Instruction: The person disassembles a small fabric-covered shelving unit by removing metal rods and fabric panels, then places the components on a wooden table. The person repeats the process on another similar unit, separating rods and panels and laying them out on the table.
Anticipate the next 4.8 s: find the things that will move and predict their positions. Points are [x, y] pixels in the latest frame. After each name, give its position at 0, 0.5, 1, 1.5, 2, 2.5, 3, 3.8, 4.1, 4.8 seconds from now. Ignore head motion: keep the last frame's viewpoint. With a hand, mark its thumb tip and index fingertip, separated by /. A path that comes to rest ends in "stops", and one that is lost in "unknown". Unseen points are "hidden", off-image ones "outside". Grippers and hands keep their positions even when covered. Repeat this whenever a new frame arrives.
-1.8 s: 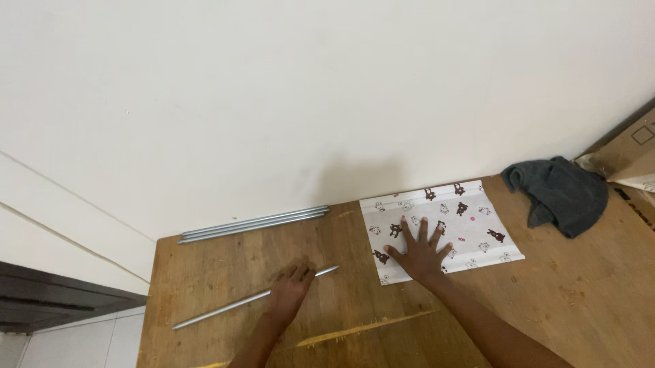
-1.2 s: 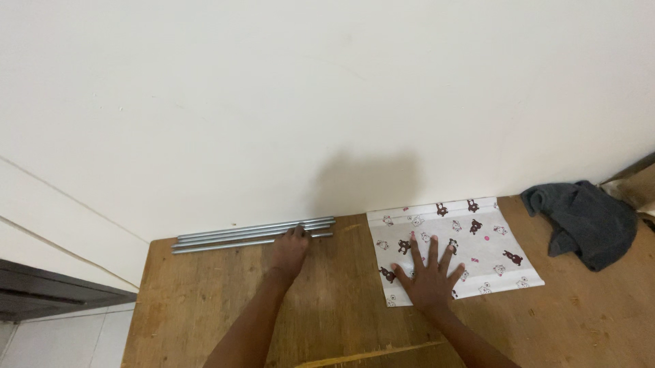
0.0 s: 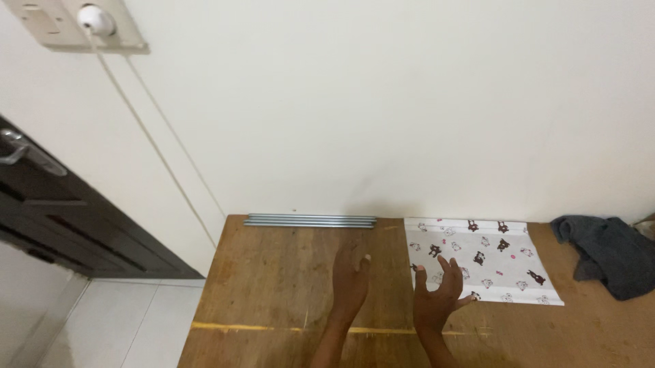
left hand: [365, 255]/[357, 241] [201, 324]/[186, 296] outside unknown
right hand: [418, 268]/[438, 259] [271, 311]/[285, 283] outside outside outside unknown

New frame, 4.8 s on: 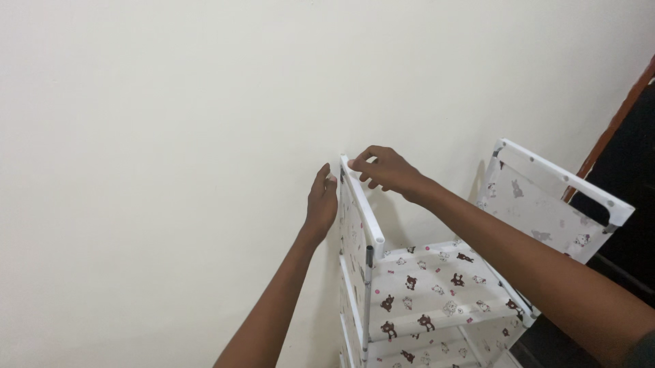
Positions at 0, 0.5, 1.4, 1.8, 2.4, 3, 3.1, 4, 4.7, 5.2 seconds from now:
white plastic bracket: [361, 199] [385, 237] [428, 184] [448, 213] [513, 218] outside outside hidden hidden outside
left hand: [330, 177]/[330, 166] [344, 183]/[351, 196] [347, 187]/[357, 195] [358, 175]/[351, 158] [557, 241]/[538, 205] outside outside unknown
right hand: [351, 164]/[359, 168] [345, 177]/[352, 174] [356, 114]/[363, 118] [384, 151]/[388, 155] [598, 148]/[562, 150] outside outside unknown

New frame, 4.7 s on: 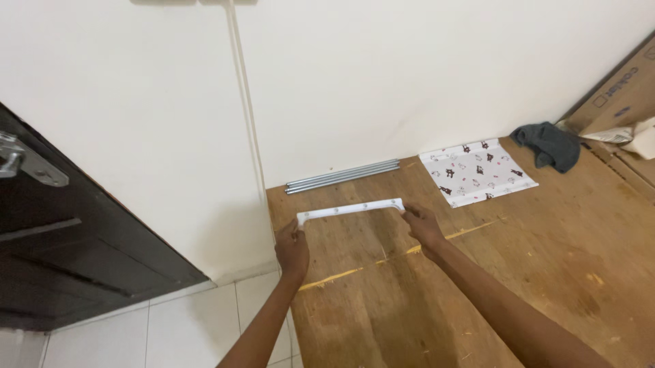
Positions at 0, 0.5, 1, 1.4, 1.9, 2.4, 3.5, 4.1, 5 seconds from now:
white plastic bracket: [350, 209] [342, 194] [342, 189] [337, 191] [337, 191] [337, 191] hidden hidden hidden
left hand: [299, 228]/[295, 218] [313, 219]/[296, 204] [318, 220]/[297, 207] [322, 236]/[298, 226] [241, 241]/[221, 226] outside unknown
right hand: [403, 213]/[402, 206] [383, 199]/[380, 188] [377, 201]/[379, 180] [394, 221]/[397, 201] [318, 225]/[312, 212] outside unknown

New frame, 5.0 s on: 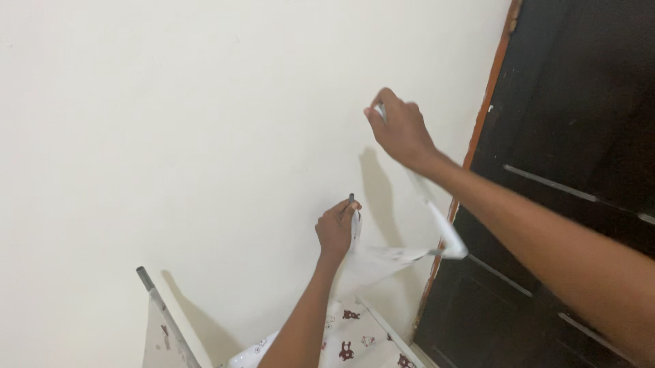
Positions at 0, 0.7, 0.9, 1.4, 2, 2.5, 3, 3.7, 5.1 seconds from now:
white plastic bracket: [425, 194] [432, 210] [429, 210] [392, 193] [382, 179] [423, 154] [479, 207] [487, 284] outside
bear-print fabric panel: [374, 266] [445, 284] [445, 284] [445, 284] [445, 284] [445, 284] [486, 302] [413, 305] hidden
metal rod: [404, 267] [404, 267] [404, 267] [430, 292] [426, 281] [448, 298] [460, 296] [356, 325] hidden
left hand: [355, 206]/[357, 210] [349, 231]/[341, 217] [400, 267]/[392, 244] [442, 258]/[441, 257] [440, 248]/[450, 256] [462, 268]/[466, 262] [486, 288]/[482, 273] [334, 303]/[320, 288] outside
right hand: [371, 115]/[380, 116] [368, 148]/[380, 151] [370, 151]/[381, 155] [399, 204]/[412, 189] [434, 209]/[429, 209] [484, 187]/[475, 197] [528, 255]/[506, 262] [560, 317]/[545, 327] outside

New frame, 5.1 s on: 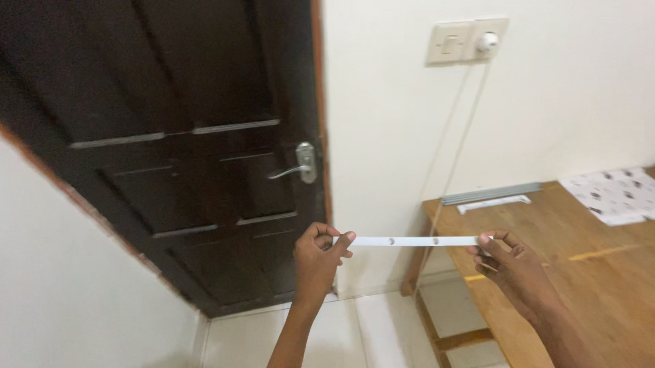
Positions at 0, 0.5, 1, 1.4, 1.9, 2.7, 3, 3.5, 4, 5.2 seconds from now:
white plastic bracket: [411, 241] [527, 214] [503, 221] [495, 223] [495, 217] [498, 207] stops
left hand: [352, 234]/[340, 237] [474, 202]/[467, 201] [464, 225]/[461, 223] [467, 232]/[458, 225] [473, 233]/[458, 221] [434, 157]/[417, 151] [347, 193]/[322, 189] outside unknown
right hand: [483, 236]/[479, 236] [600, 224]/[599, 224] [551, 225]/[551, 223] [533, 226]/[533, 222] [533, 227]/[534, 219] [481, 162]/[488, 155] [417, 172]/[420, 164] [263, 289]/[251, 271] outside outside

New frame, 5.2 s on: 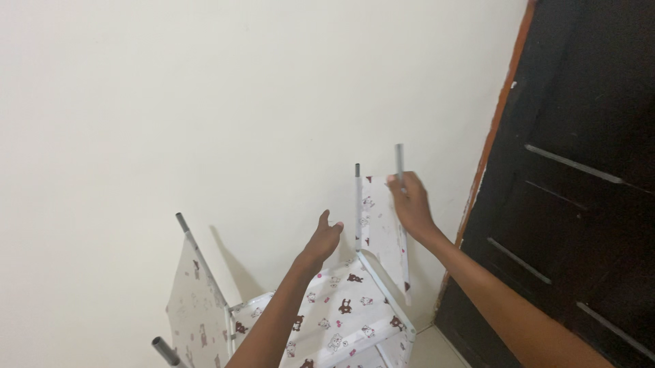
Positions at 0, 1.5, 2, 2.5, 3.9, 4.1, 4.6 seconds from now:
bear-print fabric panel: [385, 230] [387, 131] [391, 260] [413, 287] outside outside outside
metal rod: [403, 220] [405, 97] [409, 226] [475, 260] outside outside hidden
metal rod: [358, 208] [373, 118] [371, 242] [422, 242] outside outside hidden
left hand: [340, 226]/[326, 213] [371, 284]/[360, 258] [390, 248]/[378, 225] [386, 274]/[384, 268] [478, 297]/[478, 287] [510, 312]/[513, 301] outside
right hand: [391, 176]/[390, 183] [378, 53]/[378, 69] [379, 164]/[374, 178] [503, 182]/[489, 191] outside unknown

